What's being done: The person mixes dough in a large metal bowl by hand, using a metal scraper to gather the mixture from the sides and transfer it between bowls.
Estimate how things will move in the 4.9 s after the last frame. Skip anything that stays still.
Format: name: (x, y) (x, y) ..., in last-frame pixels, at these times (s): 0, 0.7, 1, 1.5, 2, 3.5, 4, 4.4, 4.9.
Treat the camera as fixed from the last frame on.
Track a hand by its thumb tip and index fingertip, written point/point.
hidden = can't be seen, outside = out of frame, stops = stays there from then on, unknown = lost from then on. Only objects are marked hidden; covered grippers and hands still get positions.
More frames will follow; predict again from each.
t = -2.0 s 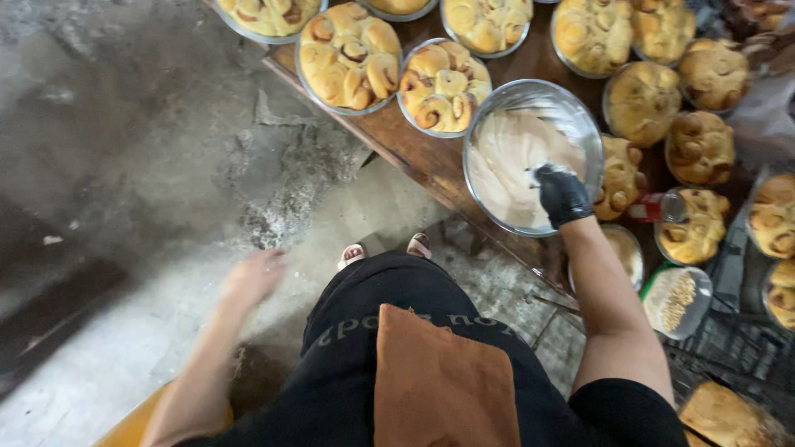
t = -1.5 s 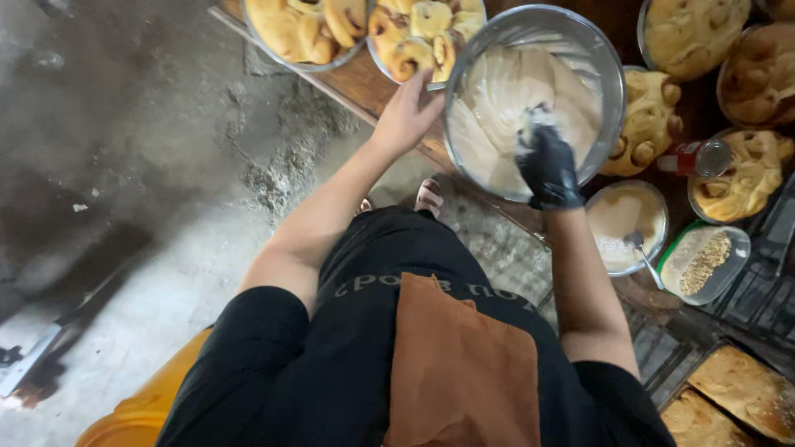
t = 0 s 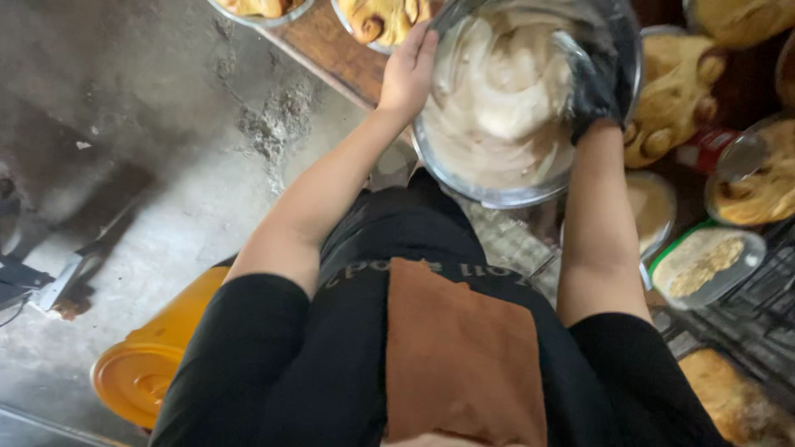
large metal mixing bowl: (525, 89) (535, 101) (526, 100) (510, 90) (522, 96) (524, 91) (530, 86) (516, 111) (536, 72)
left hand: (432, 40)/(430, 26) (434, 43)/(430, 27) (430, 47)/(429, 31) (423, 39)/(425, 31) (431, 41)/(434, 31) (443, 30)/(445, 19) (443, 37)/(444, 23) (437, 41)/(437, 32) (444, 28)/(445, 20)
right hand: (579, 52)/(578, 36) (481, 152)/(489, 134) (518, 163)/(524, 143) (514, 39)/(519, 30) (467, 187)/(486, 177) (518, 148)/(515, 131) (556, 92)/(569, 71) (503, 46)/(515, 30) (487, 159)/(500, 139)

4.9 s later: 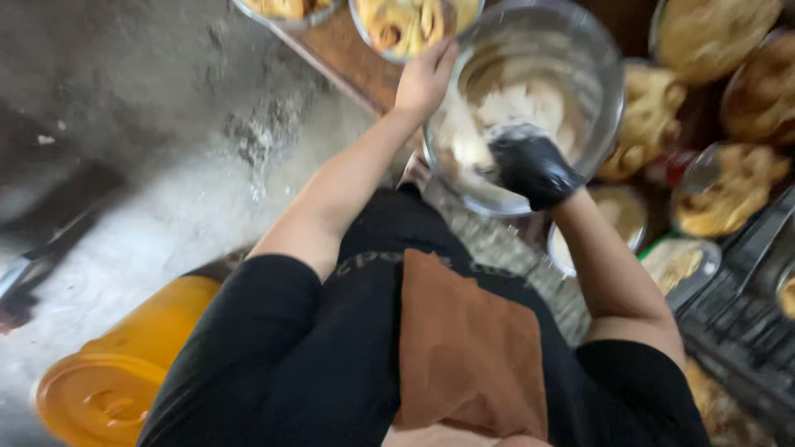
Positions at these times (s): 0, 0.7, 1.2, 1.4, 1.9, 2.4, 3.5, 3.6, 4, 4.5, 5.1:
large metal mixing bowl: (524, 107) (512, 118) (508, 116) (516, 118) (512, 130) (502, 130) (502, 125) (516, 106) (510, 135) (512, 138) (497, 124)
left hand: (449, 60)/(449, 54) (449, 61)/(447, 55) (444, 63)/(443, 57) (454, 60)/(452, 55) (425, 186)/(422, 182) (419, 160)/(423, 164) (429, 117)/(422, 82) (435, 104)/(429, 75) (448, 89)/(442, 77) (462, 75)/(451, 72) (419, 93)/(415, 82)
right hand: (481, 179)/(492, 161) (549, 93)/(547, 89) (459, 111)/(464, 94) (483, 184)/(487, 157) (562, 144)/(559, 133) (471, 95)/(471, 83) (524, 157)/(530, 136) (555, 107)/(552, 88) (502, 96)/(511, 82) (462, 182)/(482, 168) (521, 84)/(528, 76)

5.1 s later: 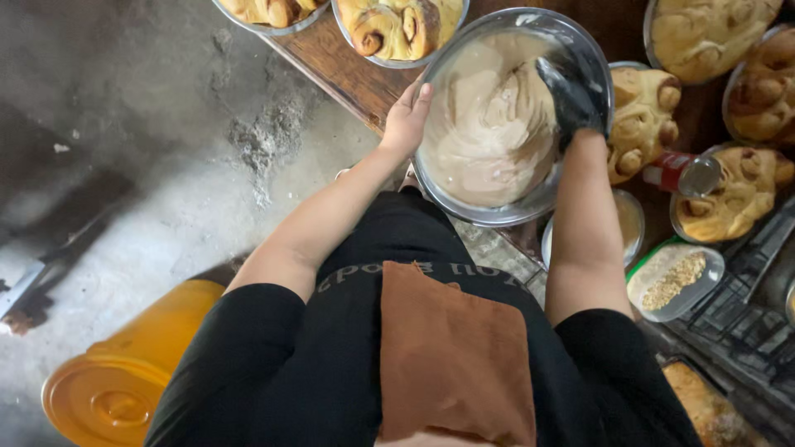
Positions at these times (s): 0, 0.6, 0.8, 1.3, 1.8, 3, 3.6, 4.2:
large metal mixing bowl: (513, 117) (515, 115) (508, 134) (499, 138) (495, 140) (504, 143) (503, 138) (499, 147)
left hand: (427, 86)/(424, 72) (433, 71)/(430, 62) (432, 73)/(429, 61) (429, 72)/(428, 55) (425, 74)/(426, 59) (435, 83)/(430, 65) (436, 70)/(432, 55) (440, 72)/(437, 58)
right hand: (541, 70)/(548, 61) (461, 161)/(486, 133) (470, 185)/(502, 141) (512, 129)/(520, 119) (497, 168)/(512, 153) (521, 183)/(526, 175) (493, 172)/(493, 163) (499, 170)/(496, 158)

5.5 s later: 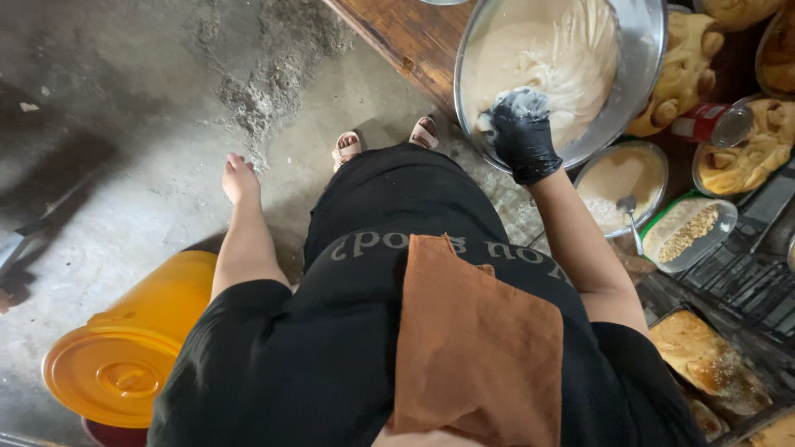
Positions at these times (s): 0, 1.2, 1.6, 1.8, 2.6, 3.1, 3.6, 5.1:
left hand: (231, 149)/(244, 153) (243, 144)/(257, 150) (240, 142)/(253, 148) (234, 135)/(247, 142) (303, 119)/(301, 114) (471, 167)/(473, 153) (478, 142)/(475, 140) (594, 166)/(602, 162)
right hand: (489, 126)/(497, 108) (537, 75)/(541, 37) (585, 84)/(604, 35) (610, 83)/(645, 39) (551, 114)/(586, 99) (509, 159)/(543, 140) (507, 159)/(524, 138) (509, 156)/(506, 147)

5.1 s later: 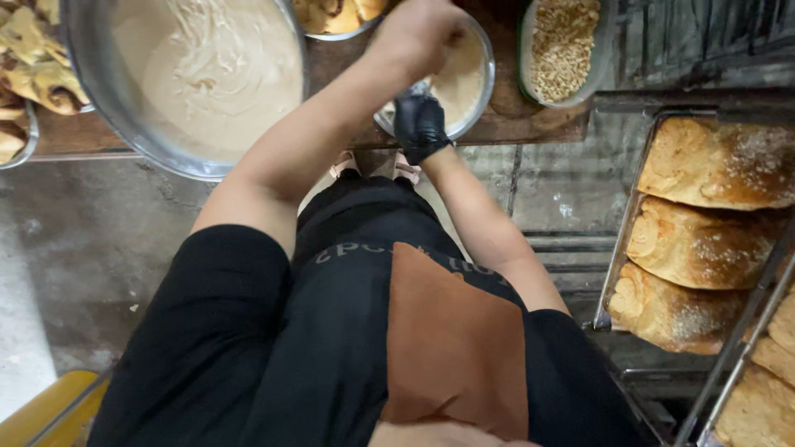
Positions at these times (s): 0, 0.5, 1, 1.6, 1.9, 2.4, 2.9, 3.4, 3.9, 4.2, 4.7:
small shallow metal bowl: (435, 77) (435, 77) (435, 77) (441, 71) (395, 65) (185, 54) (89, 33) outside outside outside outside
right hand: (400, 106)/(395, 99) (397, 103)/(385, 85) (401, 107)/(387, 84) (395, 109)/(397, 73) (353, 116)/(351, 83) (104, 159)/(49, 145) (90, 10)/outside outside outside outside (104, 92)/(46, 46)

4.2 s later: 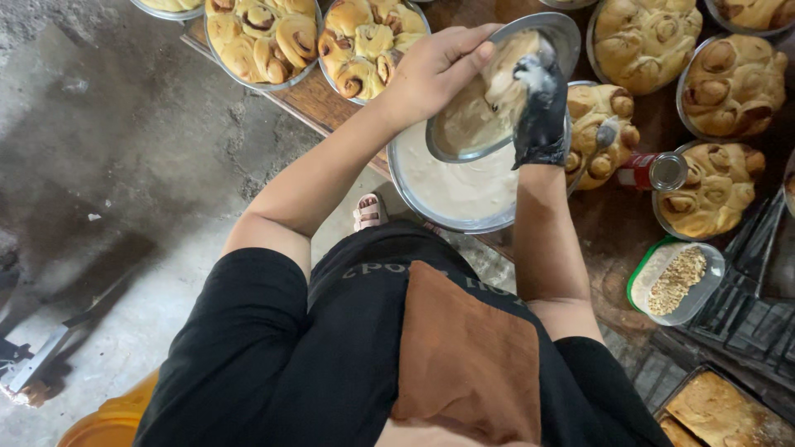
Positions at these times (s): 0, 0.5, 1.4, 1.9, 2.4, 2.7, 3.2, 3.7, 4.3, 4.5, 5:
small shallow metal bowl: (503, 87) (499, 83) (504, 75) (491, 78) (489, 63) (495, 68) (512, 68) (533, 68) (508, 44) (506, 55) (495, 59)
left hand: (488, 53)/(502, 28) (478, 12)/(482, 16) (469, 62)/(478, 48) (469, 55)/(482, 25) (457, 47)/(460, 16) (471, 74)/(482, 35) (493, 87)/(499, 50) (515, 97)/(528, 64) (450, 46)/(453, 7) (456, 61)/(471, 32) (454, 73)/(469, 36)
right hand: (533, 72)/(532, 48) (450, 124)/(457, 85) (513, 58)/(532, 33) (444, 113)/(449, 84) (444, 144)/(449, 117) (483, 105)/(507, 71) (507, 76)/(527, 60) (491, 99)/(494, 87) (513, 113)/(526, 92) (513, 88)/(544, 57) (496, 68)/(510, 50)

